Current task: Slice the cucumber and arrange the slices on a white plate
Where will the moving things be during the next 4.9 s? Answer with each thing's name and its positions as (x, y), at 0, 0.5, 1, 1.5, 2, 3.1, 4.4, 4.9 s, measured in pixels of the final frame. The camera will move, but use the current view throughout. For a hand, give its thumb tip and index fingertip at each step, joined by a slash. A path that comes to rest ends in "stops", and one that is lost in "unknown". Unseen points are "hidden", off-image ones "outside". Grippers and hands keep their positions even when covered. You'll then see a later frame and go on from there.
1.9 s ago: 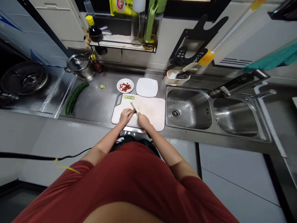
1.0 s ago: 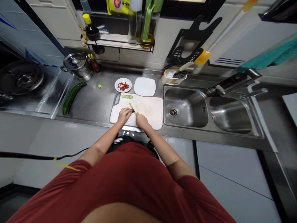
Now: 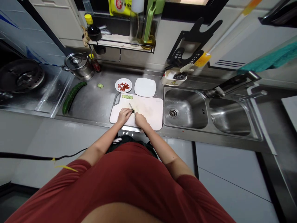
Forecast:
kitchen knife with black handle: (134, 111) (133, 111) (134, 113) (133, 111) (134, 113) (136, 116) (152, 116) (151, 114)
right hand: (137, 118)/(136, 116) (137, 118)/(136, 115) (138, 120)/(136, 118) (137, 118)/(135, 115) (138, 120)/(137, 118) (140, 123)/(138, 121) (154, 121)/(155, 117) (152, 120)/(152, 117)

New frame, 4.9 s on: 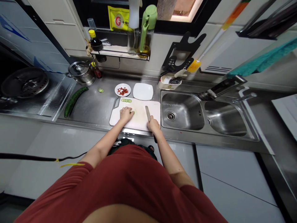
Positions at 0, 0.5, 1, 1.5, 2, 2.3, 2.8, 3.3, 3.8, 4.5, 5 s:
thin cucumber slice: (133, 112) (134, 110) (133, 108) (133, 105) (132, 103) stops
left hand: (133, 111)/(132, 110) (134, 112)/(134, 111) (133, 112)/(134, 112) (132, 112)/(134, 111) (132, 104)/(133, 102) (131, 101)/(132, 100) (131, 101)/(132, 100) (132, 101)/(132, 101) (124, 103)/(124, 101) (129, 114)/(129, 113) (129, 114)/(129, 113)

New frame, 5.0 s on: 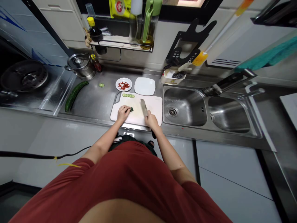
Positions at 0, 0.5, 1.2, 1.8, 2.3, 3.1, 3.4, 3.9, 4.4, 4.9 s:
kitchen knife with black handle: (145, 111) (137, 112) (135, 111) (136, 114) (135, 112) (135, 112) (134, 110) stops
right hand: (147, 117)/(147, 114) (140, 118)/(139, 115) (139, 118)/(138, 115) (140, 122)/(138, 119) (139, 119)/(137, 116) (139, 119)/(137, 116) (137, 117)/(136, 114) (137, 116)/(135, 113) stops

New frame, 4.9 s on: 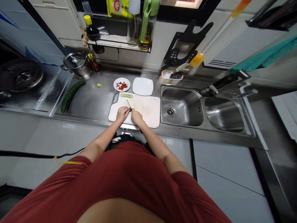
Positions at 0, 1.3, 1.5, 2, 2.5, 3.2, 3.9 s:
kitchen knife with black handle: (131, 108) (131, 109) (133, 112) (132, 111) (131, 108) (136, 117) (145, 114)
left hand: (129, 110)/(131, 109) (129, 110)/(130, 109) (129, 110)/(130, 109) (129, 110)/(130, 109) (129, 110)/(130, 109) (129, 110)/(130, 109) (127, 104)/(127, 102)
right hand: (134, 115)/(132, 112) (135, 116)/(133, 113) (137, 120)/(135, 117) (136, 118)/(134, 115) (134, 115)/(133, 112) (140, 125)/(138, 121) (149, 117)/(147, 113)

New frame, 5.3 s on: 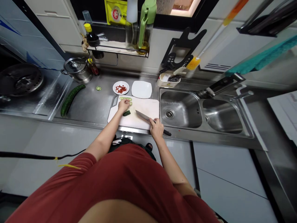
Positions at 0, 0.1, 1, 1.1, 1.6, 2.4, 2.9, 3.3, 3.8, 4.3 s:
kitchen knife with black handle: (148, 120) (148, 119) (149, 118) (149, 118) (147, 116) (137, 112) (133, 113) (132, 113) (132, 114) (134, 118)
left hand: (130, 104)/(130, 102) (130, 102)/(129, 100) (129, 98)/(132, 97) (130, 99)/(132, 98) (127, 98)/(127, 97) (128, 113)/(128, 112) stops
right hand: (153, 124)/(150, 118) (152, 123)/(150, 118) (152, 123)/(151, 118) (152, 123)/(151, 118) (151, 121)/(150, 117) (140, 118)/(139, 116) (136, 119)/(135, 118) (135, 119)/(135, 118) (136, 121)/(135, 120) (138, 125)/(137, 124)

